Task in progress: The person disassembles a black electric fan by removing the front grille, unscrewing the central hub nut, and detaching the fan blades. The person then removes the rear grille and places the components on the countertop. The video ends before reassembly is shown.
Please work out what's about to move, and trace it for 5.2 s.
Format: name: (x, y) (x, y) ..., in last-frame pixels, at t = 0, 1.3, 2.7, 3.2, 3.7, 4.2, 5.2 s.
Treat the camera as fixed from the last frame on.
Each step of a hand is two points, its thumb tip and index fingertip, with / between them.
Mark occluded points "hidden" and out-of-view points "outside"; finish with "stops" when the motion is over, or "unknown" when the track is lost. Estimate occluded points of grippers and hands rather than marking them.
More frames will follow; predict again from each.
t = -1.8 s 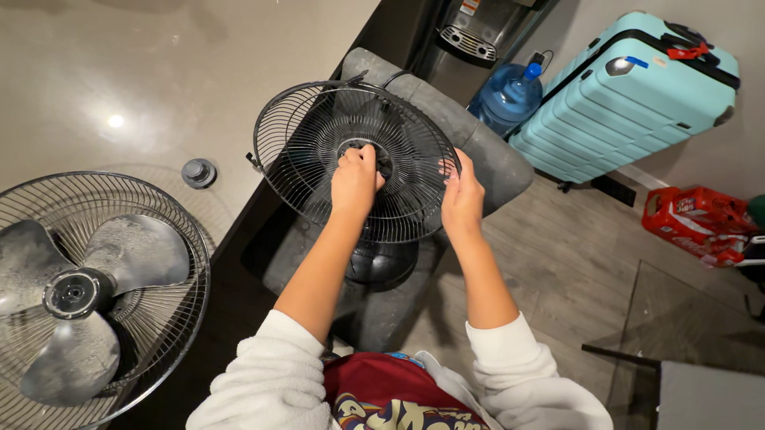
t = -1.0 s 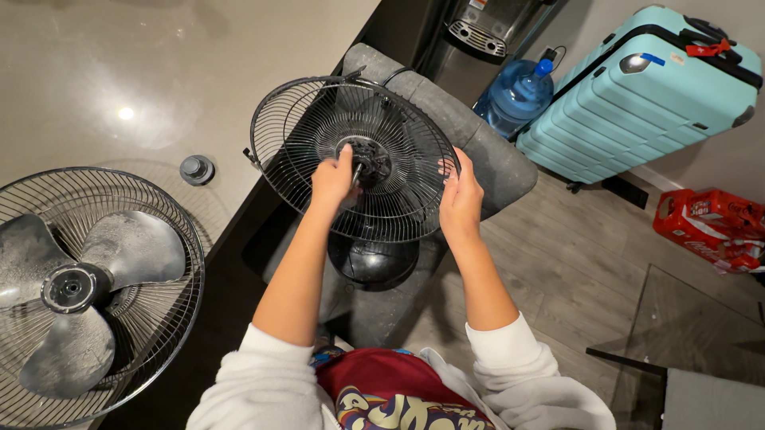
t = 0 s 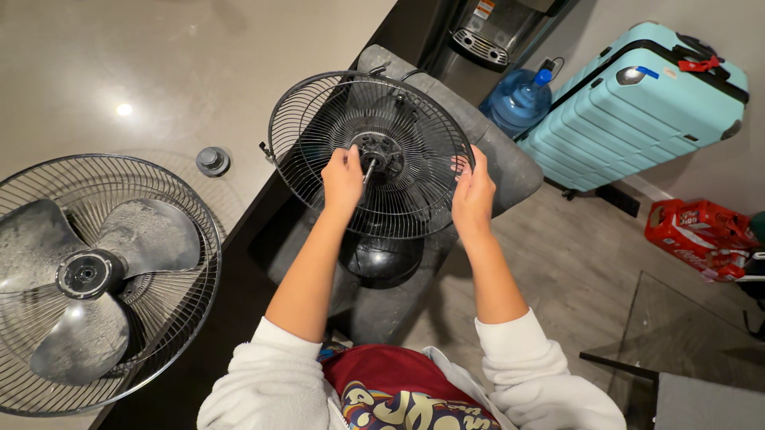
left hand: (361, 147)/(353, 156) (389, 176)/(385, 151) (385, 156)/(357, 146) (375, 151)/(352, 150) (376, 152)/(351, 152) (355, 146)/(339, 154) (355, 145)/(375, 168)

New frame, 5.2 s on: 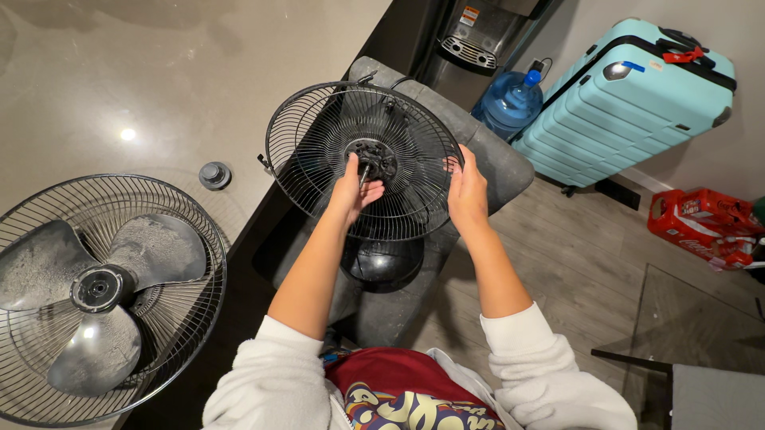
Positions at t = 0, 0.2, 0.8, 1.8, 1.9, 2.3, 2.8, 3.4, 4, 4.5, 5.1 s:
left hand: (353, 151)/(374, 173) (373, 177)/(351, 150) (382, 176)/(363, 156) (371, 182)/(380, 154) (369, 181)/(378, 153) (381, 163)/(357, 162) (340, 154)/(356, 172) (385, 181)/(369, 158) (355, 151)/(374, 176) (373, 179)/(375, 149) (357, 156)/(375, 172)

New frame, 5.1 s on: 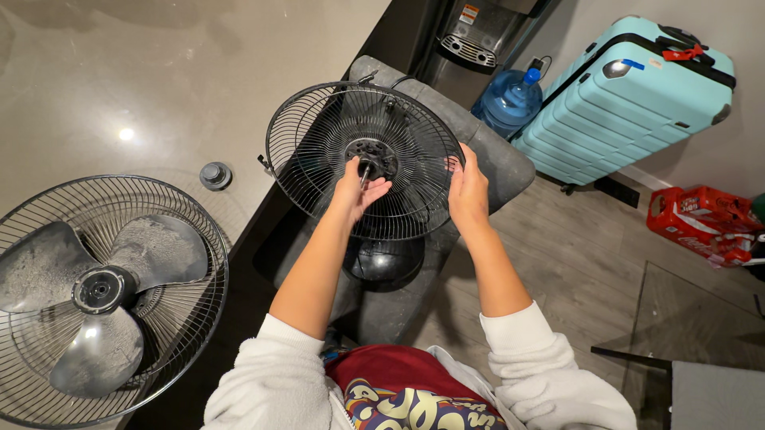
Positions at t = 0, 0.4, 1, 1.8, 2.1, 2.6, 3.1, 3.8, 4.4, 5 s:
black wire rear fan grille: (365, 160) (364, 160) (364, 160) (361, 163) (360, 161) (352, 160) (357, 155) (360, 162) (364, 164) (377, 187)
black star-shaped ring nut: (368, 160) (369, 162) (363, 164) (361, 167) (359, 169) (319, 212) (177, 210) (241, 193) (229, 185) (229, 185)
left hand: (354, 155)/(373, 171) (359, 157)/(350, 170) (377, 168)/(348, 164) (373, 173)/(347, 160) (374, 169)/(346, 161) (343, 206)/(317, 193) (217, 196)/(183, 182) (248, 199)/(238, 178) (251, 168)/(242, 154) (373, 216)/(370, 214)
right hand: (459, 164)/(458, 144) (459, 165)/(458, 143) (458, 164)/(456, 142) (452, 165)/(449, 145) (451, 166)/(449, 144) (445, 161)/(445, 141) (442, 159)/(442, 140) (447, 168)/(446, 154) (453, 168)/(448, 156) (469, 201)/(466, 186)

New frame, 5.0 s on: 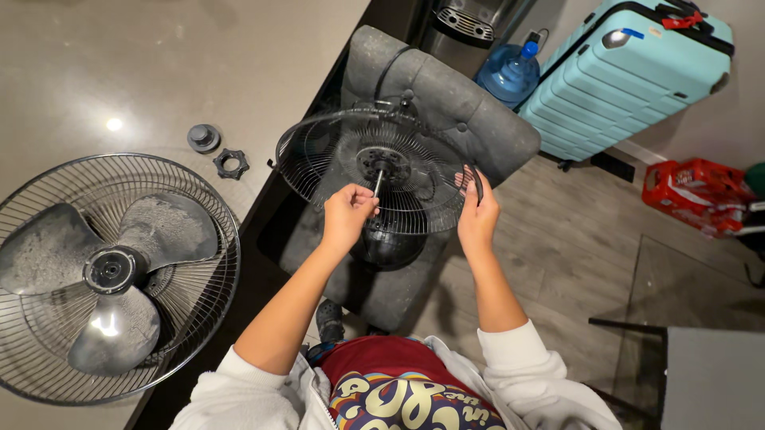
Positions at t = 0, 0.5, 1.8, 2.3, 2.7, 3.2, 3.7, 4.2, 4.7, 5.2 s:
black wire rear fan grille: (379, 170) (394, 186) (371, 214) (399, 221) (414, 236) (423, 229) (198, 204) (158, 222) (164, 226) (169, 232)
left hand: (375, 199)/(373, 197) (391, 216)/(388, 214) (371, 237)/(364, 239) (339, 273)/(332, 273) (332, 284)/(321, 264) (316, 278)/(323, 262) (80, 282)/(112, 277) (56, 293)/(87, 295) (64, 292)/(85, 297) (65, 302)/(76, 309)
right hand: (472, 182)/(468, 167) (482, 197)/(481, 187) (464, 222)/(464, 206) (486, 232)/(482, 224) (495, 259)/(489, 249) (504, 275)/(493, 263) (329, 203)/(324, 207) (286, 206)/(292, 207) stops

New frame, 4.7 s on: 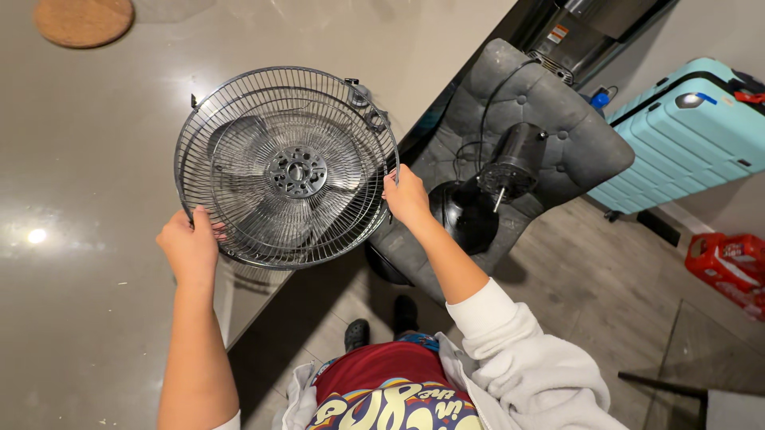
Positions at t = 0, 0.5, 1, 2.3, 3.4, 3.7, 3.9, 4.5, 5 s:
black wire rear fan grille: (288, 167) (290, 173) (233, 171) stops
black fan motor with round base: (495, 185) (495, 185) (495, 185) (495, 185) (495, 185) (512, 151) (502, 159) (450, 194) (426, 213)
left hand: (200, 204)/(210, 215) (200, 213)/(200, 224) (197, 237)/(158, 218) (471, 274)/(470, 239) (493, 186)/(469, 165) (532, 175)/(496, 126) (518, 174)/(489, 130) (441, 223)/(408, 171) (409, 251)/(380, 194)
right hand: (386, 178)/(389, 181) (383, 178)/(390, 181) (409, 193)/(416, 181) (557, 272)/(603, 236) (561, 171)/(547, 165) (531, 161)/(523, 154) (520, 155)/(508, 148) (485, 188)/(469, 172) (470, 207)/(456, 185)

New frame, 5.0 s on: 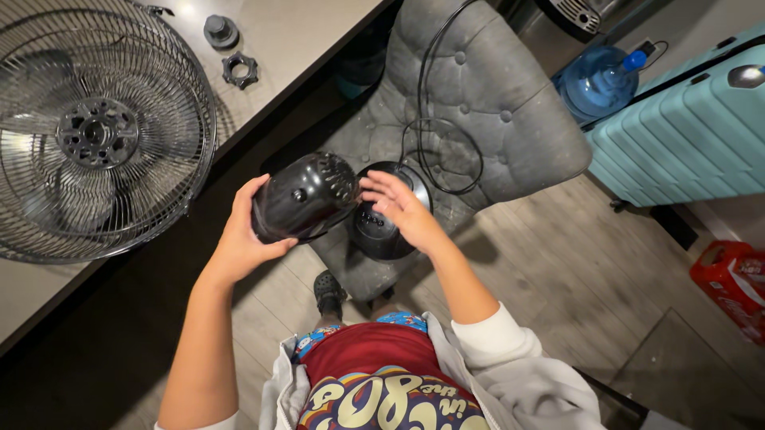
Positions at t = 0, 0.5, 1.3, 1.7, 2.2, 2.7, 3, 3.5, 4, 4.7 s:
black wire rear fan grille: (96, 129) (96, 129) (96, 129) (96, 129) (96, 129) (96, 129) (96, 129) (88, 101) (80, 100) (94, 98)
black fan motor with round base: (329, 203) (374, 192) (396, 170) (391, 173) (376, 168) (363, 153) stops
left hand: (293, 245)/(266, 177) (364, 229)/(326, 167) (406, 204)/(378, 143) (404, 204)/(380, 140) (339, 164)/(346, 150) (272, 214)/(285, 186) (2, 166)/(14, 154) outside outside outside
right hand: (378, 202)/(371, 174) (404, 173)/(402, 147) (438, 135)/(430, 124) (438, 136)/(415, 138) (401, 160)/(420, 138) (365, 163)/(384, 135) (313, 150)/(317, 128) (227, 112)/(237, 114) (218, 129)/(237, 111) (217, 147)/(234, 123)

